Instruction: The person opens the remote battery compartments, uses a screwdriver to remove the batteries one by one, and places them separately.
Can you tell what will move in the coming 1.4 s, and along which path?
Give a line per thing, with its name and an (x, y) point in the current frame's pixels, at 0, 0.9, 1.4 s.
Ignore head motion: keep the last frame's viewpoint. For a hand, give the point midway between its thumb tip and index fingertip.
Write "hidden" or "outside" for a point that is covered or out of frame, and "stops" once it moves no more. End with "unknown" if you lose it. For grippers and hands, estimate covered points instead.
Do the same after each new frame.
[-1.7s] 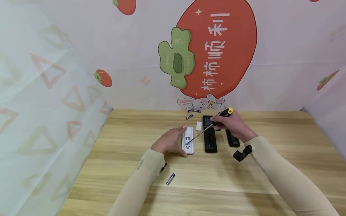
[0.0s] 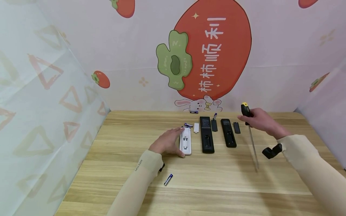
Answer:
black and yellow screwdriver: (250, 127) (264, 133) (263, 132)
right hand: (241, 120) (256, 129) (257, 128)

